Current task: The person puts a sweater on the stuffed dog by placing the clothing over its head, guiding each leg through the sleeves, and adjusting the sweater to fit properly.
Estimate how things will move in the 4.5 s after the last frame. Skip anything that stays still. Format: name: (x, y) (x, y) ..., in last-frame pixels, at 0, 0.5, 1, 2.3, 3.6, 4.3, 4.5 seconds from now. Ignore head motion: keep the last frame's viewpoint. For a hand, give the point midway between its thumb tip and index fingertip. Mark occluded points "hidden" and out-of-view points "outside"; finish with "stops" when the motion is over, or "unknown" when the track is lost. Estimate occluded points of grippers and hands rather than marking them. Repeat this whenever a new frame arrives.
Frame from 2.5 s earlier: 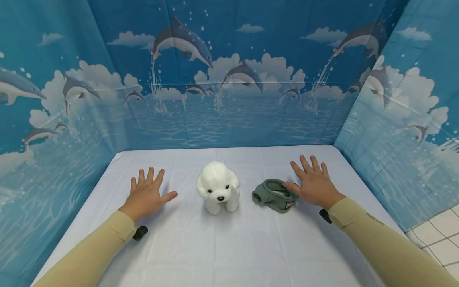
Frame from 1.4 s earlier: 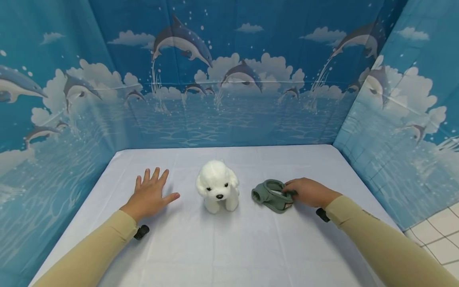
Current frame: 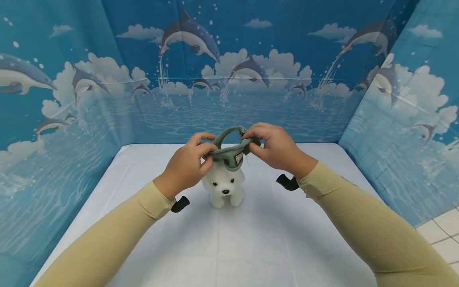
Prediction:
small green sweater: (231, 151) (220, 166) (219, 169) (223, 184) (226, 189) (226, 194) (226, 197)
left hand: (223, 155) (206, 171) (215, 168) (223, 168) (225, 174) stops
right hand: (253, 143) (246, 162) (238, 167) (236, 171) (240, 174) stops

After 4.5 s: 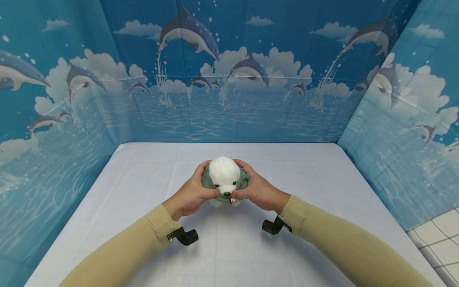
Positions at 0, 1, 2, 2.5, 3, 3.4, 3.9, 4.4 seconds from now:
small green sweater: (224, 197) (223, 197) (233, 193) (236, 189) stops
left hand: (224, 175) (217, 175) (217, 177) (215, 178) (213, 179) (214, 181) (212, 181) (215, 159)
right hand: (238, 177) (241, 175) (242, 175) (243, 173) (246, 171) (248, 174) stops

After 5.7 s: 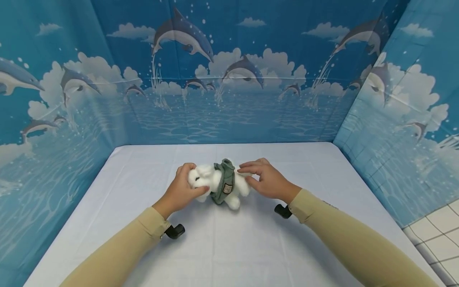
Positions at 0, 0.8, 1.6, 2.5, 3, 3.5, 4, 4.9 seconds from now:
white stuffed dog: (218, 183) (217, 191) (221, 194) stops
small green sweater: (224, 183) (218, 189) (216, 188) (215, 179) (214, 177) (216, 177) (219, 179) (221, 178)
left hand: (210, 178) (208, 195) (220, 186) (226, 184) (229, 184) (231, 188) (230, 193) (228, 193)
right hand: (248, 176) (242, 189) (239, 188) (235, 189) (233, 189) (235, 189) (241, 186) (235, 176)

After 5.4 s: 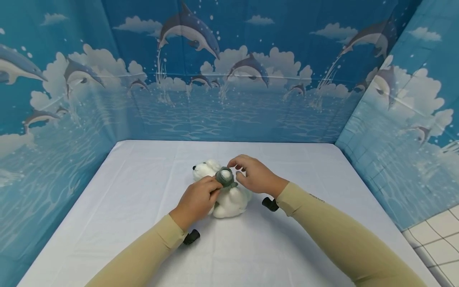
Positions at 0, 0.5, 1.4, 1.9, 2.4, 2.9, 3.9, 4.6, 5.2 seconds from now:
left hand: (229, 191) (229, 188) (219, 189) (226, 190) (227, 190) (221, 194) (221, 195) (224, 194) (218, 177)
right hand: (237, 172) (234, 180) (237, 173) (232, 174) (233, 173) (241, 171) (243, 172) (235, 177) (239, 183)

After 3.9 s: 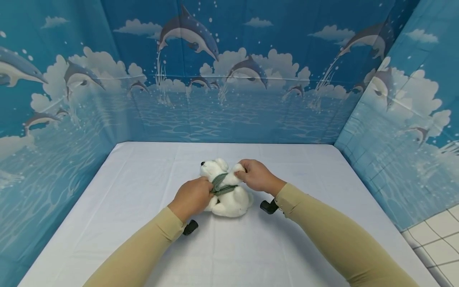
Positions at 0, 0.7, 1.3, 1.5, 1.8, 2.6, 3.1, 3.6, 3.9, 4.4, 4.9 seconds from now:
white stuffed dog: (227, 191) (226, 192) (219, 192) (217, 193) (224, 196) (223, 197) stops
small green sweater: (223, 185) (220, 184) (222, 183) (222, 192) (228, 202) (228, 186) (230, 190) (232, 192) stops
left hand: (220, 196) (224, 195) (217, 177) (224, 178) (233, 191) (227, 199) (227, 200) (229, 202) (230, 200) (230, 195) (227, 190)
right hand: (242, 173) (234, 178) (238, 184) (238, 196) (244, 203) (242, 184) (246, 190) (228, 185) (231, 179) (236, 184) (234, 190)

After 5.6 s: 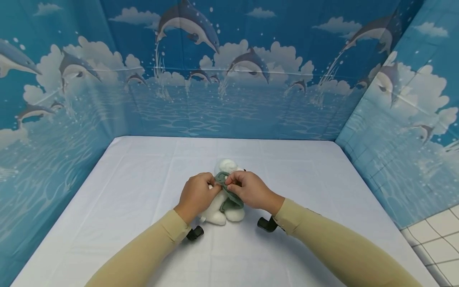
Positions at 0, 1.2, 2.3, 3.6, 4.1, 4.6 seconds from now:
left hand: (225, 187) (230, 181) (229, 184) (231, 181) (230, 183) (223, 176)

